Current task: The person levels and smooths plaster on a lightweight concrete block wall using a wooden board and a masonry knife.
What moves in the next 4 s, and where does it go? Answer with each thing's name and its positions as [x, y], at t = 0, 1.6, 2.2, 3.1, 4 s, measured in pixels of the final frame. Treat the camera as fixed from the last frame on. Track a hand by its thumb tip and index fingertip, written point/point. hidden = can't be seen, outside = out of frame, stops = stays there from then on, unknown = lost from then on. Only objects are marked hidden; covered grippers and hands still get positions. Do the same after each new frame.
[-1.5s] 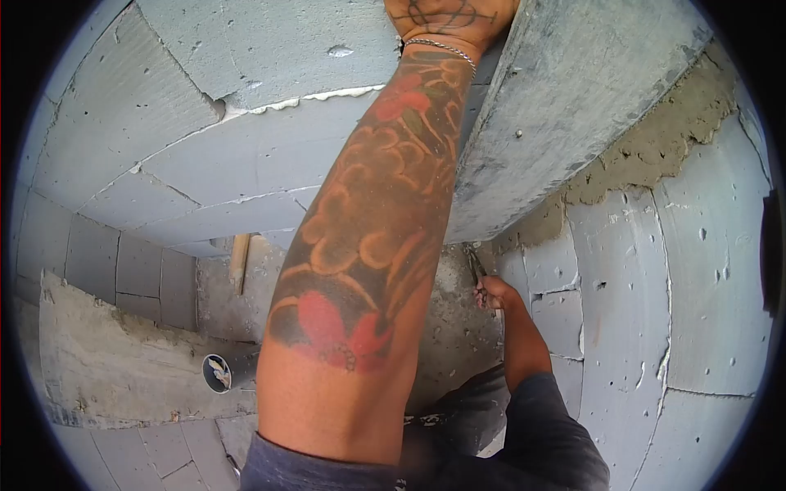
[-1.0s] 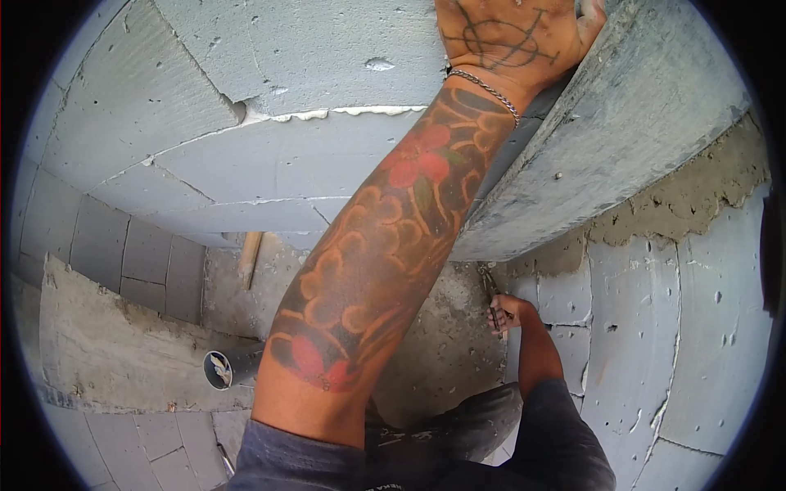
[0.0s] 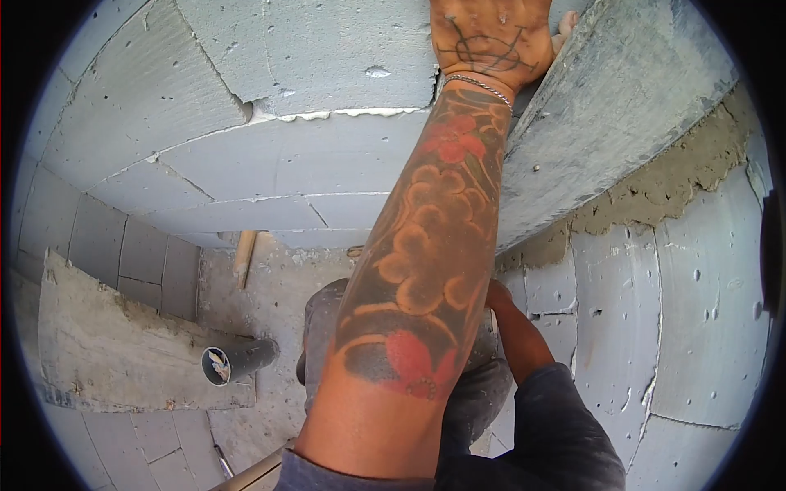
long dark gray formwork board: [614, 117] [614, 117] [568, 127] [563, 110] [585, 42]
metal pincers: hidden [455, 342] [454, 365] [437, 379] [437, 379]
machete-like knife with wooden handle: [357, 252] [357, 252] hidden hidden [446, 307]
left hand: outside [555, 11]/outside [508, 195]/[485, 190] [479, 211]/[455, 219] [489, 210]/[460, 225]
right hand: [478, 292]/[477, 289] [460, 373]/[472, 365] [436, 388]/[452, 387] [357, 248]/[363, 250] [357, 252]/[354, 257]

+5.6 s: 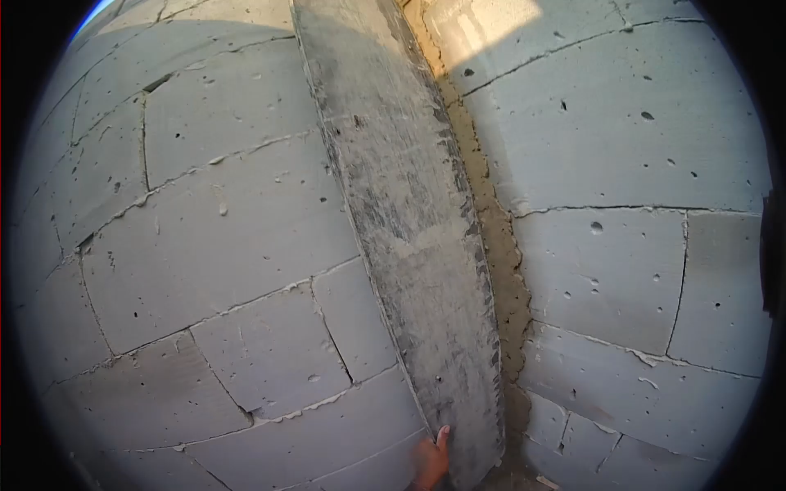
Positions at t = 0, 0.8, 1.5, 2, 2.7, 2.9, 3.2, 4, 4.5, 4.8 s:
long dark gray formwork board: hidden [460, 334] [431, 325] [439, 325] [446, 292] [438, 286] [431, 278] [427, 240] [437, 281] [461, 278]

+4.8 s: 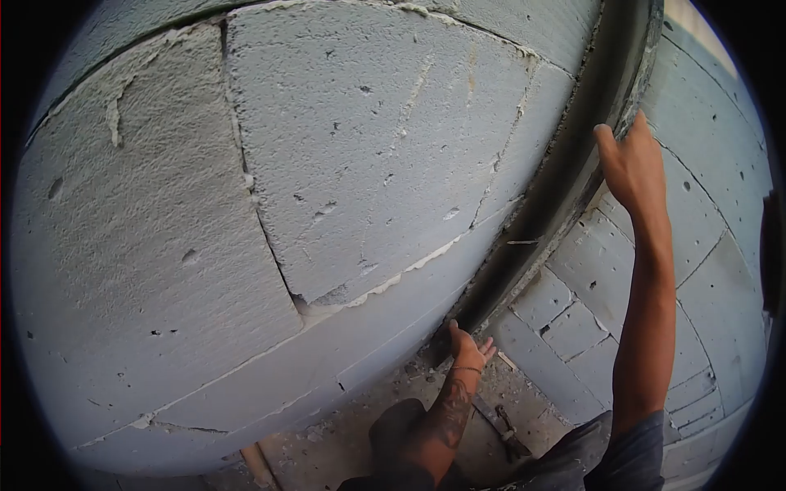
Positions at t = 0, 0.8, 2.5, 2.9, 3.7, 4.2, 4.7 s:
long dark gray formwork board: [608, 153] [587, 119] hidden hidden hidden hidden hidden
left hand: [452, 327]/[461, 339] [539, 294]/[524, 276] unknown
right hand: [608, 128]/[633, 127] [582, 235]/[600, 205] unknown

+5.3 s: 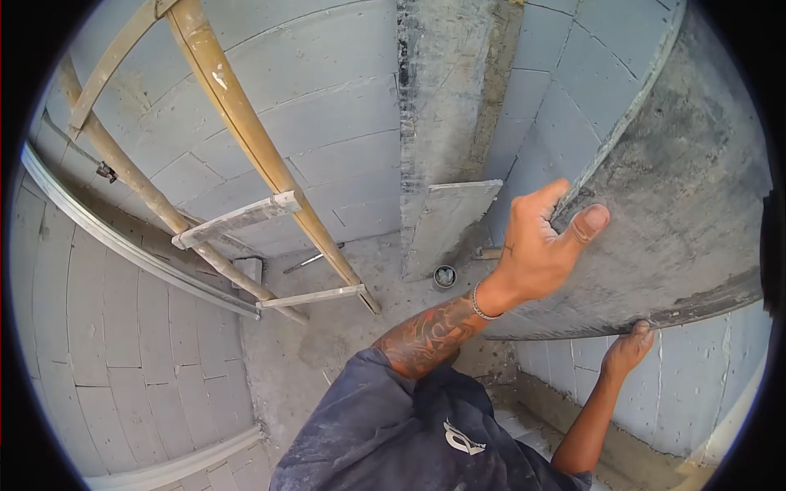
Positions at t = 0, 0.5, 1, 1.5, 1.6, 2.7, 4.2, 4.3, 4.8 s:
long dark gray formwork board: [651, 215] [408, 134] [377, 29] [411, 185] [414, 202] hidden hidden hidden hidden
machete-like knife with wooden handle: [455, 383] [455, 383] [455, 383] [455, 383] [455, 383] hidden hidden hidden [688, 475]
left hand: [605, 217]/[568, 226] [258, 127]/[285, 166] [304, 83]/[285, 91] unknown
right hand: [642, 321]/[638, 306] [502, 208]/[496, 193] [463, 242]/[477, 237] unknown

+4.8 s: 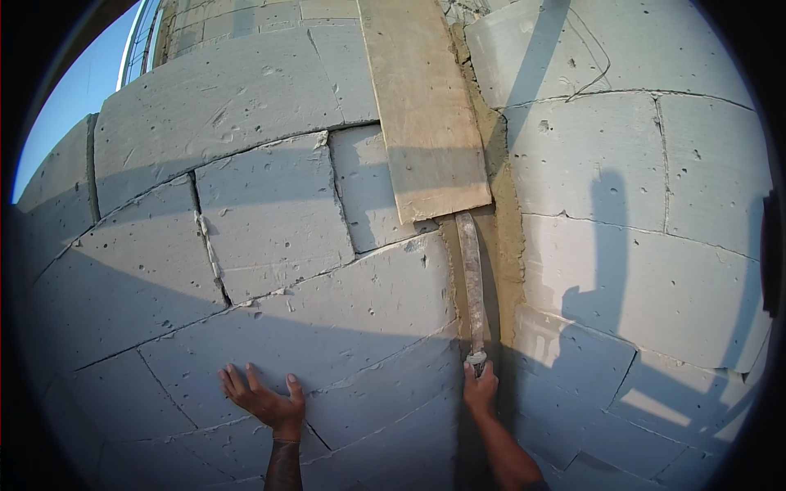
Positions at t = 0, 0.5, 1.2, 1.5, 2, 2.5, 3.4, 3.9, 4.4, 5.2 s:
machete-like knife with wooden handle: [475, 301] [469, 275] [482, 273] [469, 274] [402, 260] [335, 221] [304, 179] [423, 196] [293, 169] [278, 187]
left hand: [283, 377]/[246, 365] [288, 374]/[249, 363] [285, 377]/[247, 365] [285, 377]/[247, 366] [279, 382]/[245, 366] [265, 367]/[236, 353] [260, 366]/[237, 354] [262, 362]/[237, 352] [265, 362]/[237, 348] [148, 274]/[168, 288]
right hand: [464, 362]/[477, 364] [465, 317]/[481, 316] [477, 321]/[494, 318] [462, 331]/[477, 333] [369, 384]/[387, 376] [236, 307]/[259, 316] [202, 227]/[205, 250] [395, 262]/[395, 280] [165, 215]/[170, 241] [160, 232]/[195, 256]

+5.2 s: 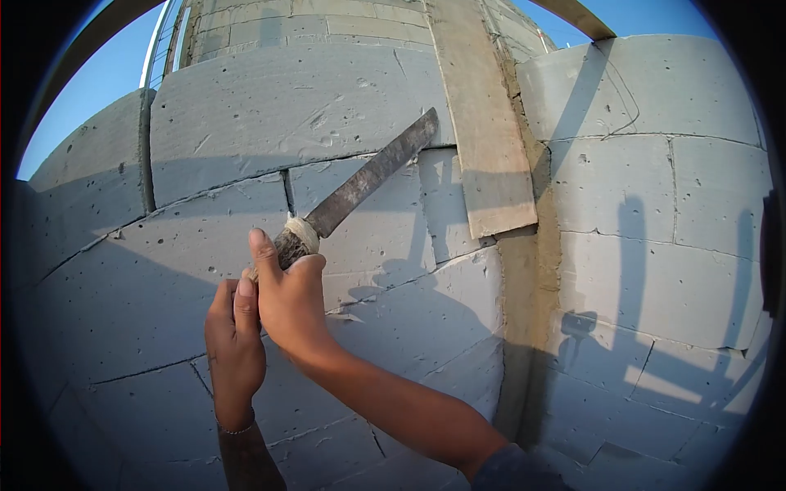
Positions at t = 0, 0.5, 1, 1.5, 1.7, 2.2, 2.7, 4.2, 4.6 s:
machete-like knife with wooden handle: [346, 199] [359, 177] [365, 172] [407, 195] [451, 205] [383, 181] [372, 179] [411, 214] [383, 241]
left hand: [251, 276]/[263, 294] [268, 230]/[276, 252] [286, 224]/[282, 249] [366, 283]/[359, 294] [439, 297]/[416, 298] [308, 247]/[309, 264] [304, 246]/[296, 273] [314, 296]/[304, 270] [320, 359]/[305, 334]
right hand: [264, 230]/[291, 260] [287, 196]/[296, 225] [486, 329]/[506, 308] [475, 355]/[515, 318] [476, 356]/[515, 319] [467, 345]/[488, 314] [460, 355]/[490, 323] [370, 283]/[368, 301] [337, 316]/[348, 329]

